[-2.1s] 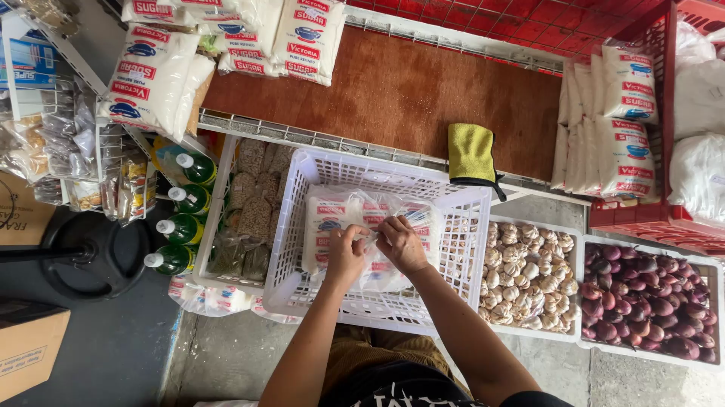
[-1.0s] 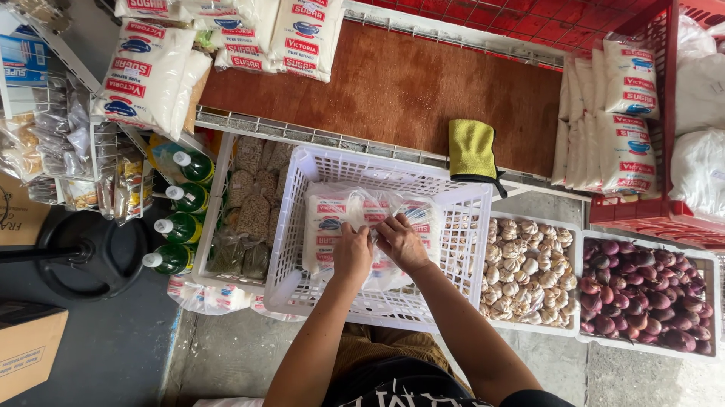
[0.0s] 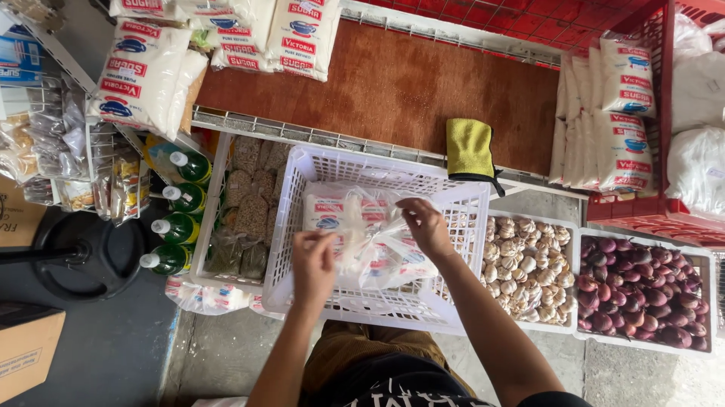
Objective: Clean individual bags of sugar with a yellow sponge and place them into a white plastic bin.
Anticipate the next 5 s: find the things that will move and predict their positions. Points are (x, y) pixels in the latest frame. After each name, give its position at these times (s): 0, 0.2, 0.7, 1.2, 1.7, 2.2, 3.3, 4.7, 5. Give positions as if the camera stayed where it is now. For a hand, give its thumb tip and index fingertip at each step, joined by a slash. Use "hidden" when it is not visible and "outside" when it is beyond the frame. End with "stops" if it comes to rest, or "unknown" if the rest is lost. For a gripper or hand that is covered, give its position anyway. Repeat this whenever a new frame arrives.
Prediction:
left hand: (331, 248)/(337, 238) (308, 253)/(308, 243) (351, 258)/(353, 251) (373, 269)/(375, 258) (371, 257)/(368, 251) (385, 281)/(386, 259) (388, 266)/(385, 234) (376, 270)/(383, 247) (379, 271)/(382, 246)
right hand: (403, 211)/(398, 205) (412, 214)/(415, 210) (381, 254)/(382, 242) (380, 252)/(382, 244) (405, 255)/(406, 251) (401, 246)/(398, 237) (391, 234)/(387, 226) (377, 245)/(374, 224) (377, 234)/(375, 226)

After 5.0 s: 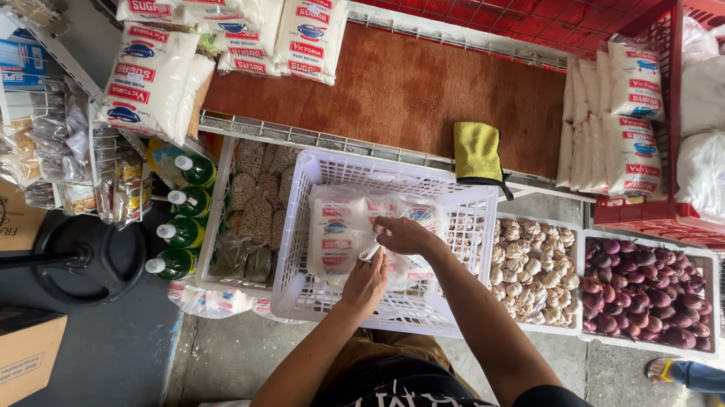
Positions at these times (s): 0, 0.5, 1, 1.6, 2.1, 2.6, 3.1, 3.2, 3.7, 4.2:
tied plastic bundle of sugar bags: (376, 237) (373, 237) (365, 246) (357, 253) (350, 270) (378, 298) (355, 357) outside outside outside
left hand: (380, 275)/(384, 250) (381, 285)/(381, 256) (367, 294)/(371, 278) (366, 305)/(339, 283) (382, 316)/(355, 298) (382, 300)/(354, 286) (362, 299)/(327, 277) (347, 329)/(321, 310) outside outside
right hand: (379, 238)/(377, 230) (371, 228)/(378, 233) (363, 242)/(371, 238) (372, 239)/(386, 241) (383, 233)/(388, 240) (417, 206)/(413, 209) (450, 221)/(449, 223) (412, 303)/(412, 301) outside outside

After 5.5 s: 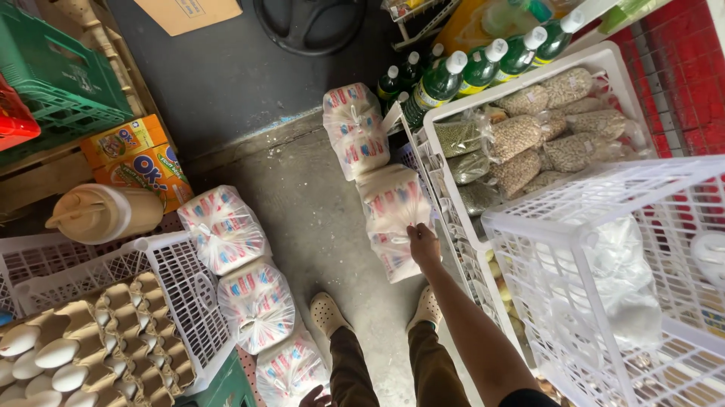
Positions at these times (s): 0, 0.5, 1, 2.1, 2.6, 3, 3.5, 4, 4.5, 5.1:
empty white plastic bag: (612, 283) (612, 283) (612, 283) (612, 283) (612, 283) (612, 283) (603, 244) (598, 246) (533, 253) (603, 257)
right hand: (409, 226)/(415, 234) (415, 198)/(418, 207) (403, 230)/(417, 199) (635, 339)/(659, 302) (625, 296)/(627, 280) (568, 230)/(570, 207) (537, 256)/(550, 214) (566, 222)/(576, 209) (562, 279)/(582, 270) (614, 281)/(629, 280)

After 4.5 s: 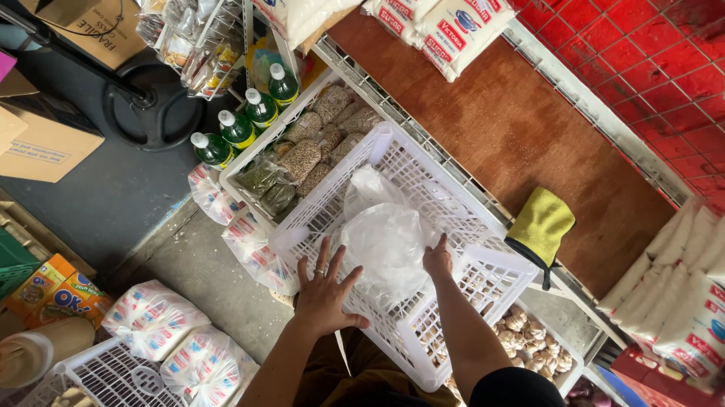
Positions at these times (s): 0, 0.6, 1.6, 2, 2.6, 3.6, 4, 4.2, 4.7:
empty white plastic bag: (385, 243) (382, 248) (386, 248) (482, 298) (469, 304) (406, 274) (404, 264) (388, 270) (428, 264)
left hand: (369, 332)/(359, 268) (367, 332)/(360, 271) (368, 332)/(360, 270) (377, 264)/(347, 221) (400, 235)/(400, 228) (338, 256)/(333, 229) (285, 199)/(287, 181) (274, 174)/(278, 170) (316, 260)/(333, 220)
right hand: (429, 249)/(447, 232) (428, 249)/(439, 244) (463, 267)/(468, 267) (522, 266)/(532, 265) (528, 270)/(523, 252) (524, 217)/(527, 214) (515, 256)/(515, 233) (488, 280)/(478, 257) (552, 224)/(533, 214)

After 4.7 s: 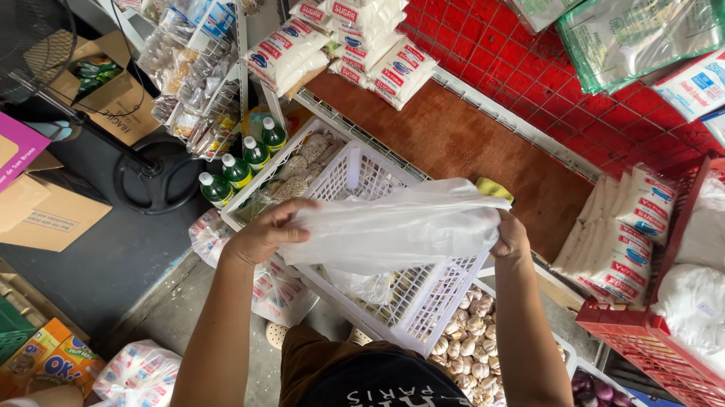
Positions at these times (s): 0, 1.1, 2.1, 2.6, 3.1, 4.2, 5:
empty white plastic bag: (394, 228) (380, 206) (388, 243) (387, 259) (377, 261) (402, 244) (393, 250)
left hand: (307, 234)/(317, 203) (300, 240)/(292, 191) (302, 253)/(314, 207) (310, 253)/(324, 219) (303, 256)/(321, 213) (331, 227)/(346, 205) (373, 212)/(361, 209)
right hand: (497, 206)/(482, 201) (445, 240)/(472, 199) (438, 270)/(457, 225) (437, 281)/(445, 243) (440, 302)/(439, 263) (440, 284)/(461, 255) (374, 281)/(372, 272)

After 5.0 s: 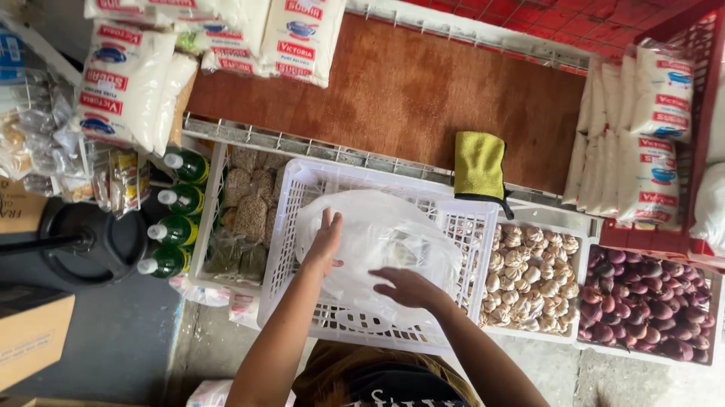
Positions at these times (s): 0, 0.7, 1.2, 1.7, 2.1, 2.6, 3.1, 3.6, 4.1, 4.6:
empty white plastic bag: (379, 251) (363, 225) stops
yellow sponge cloth: (479, 166) (474, 159) (383, 148) (340, 154) (337, 149) (334, 148) (339, 151) (404, 151) (393, 183) (428, 193)
bag of Victoria sugar: (301, 36) (301, 36) (301, 36) (301, 36) (285, 15) (285, 32) (298, 107) (289, 166) (367, 170) (397, 277)
left hand: (339, 215)/(326, 208) (370, 229)/(378, 219) (261, 132)/(291, 96) (300, 125)/(300, 113) (274, 33)/(286, 54) (276, 49)/(267, 59) (260, 109)/(275, 97) (252, 160)/(267, 140) (377, 218)/(354, 143) (460, 318)/(386, 223)
right hand: (374, 293)/(368, 278) (458, 185)/(475, 140) (402, 172)/(380, 125) (349, 147)/(335, 129) (353, 146)/(334, 127) (347, 144)/(331, 123) (354, 153)/(333, 129) (422, 151)/(414, 113) (395, 218)/(396, 141) (456, 189)/(374, 166)

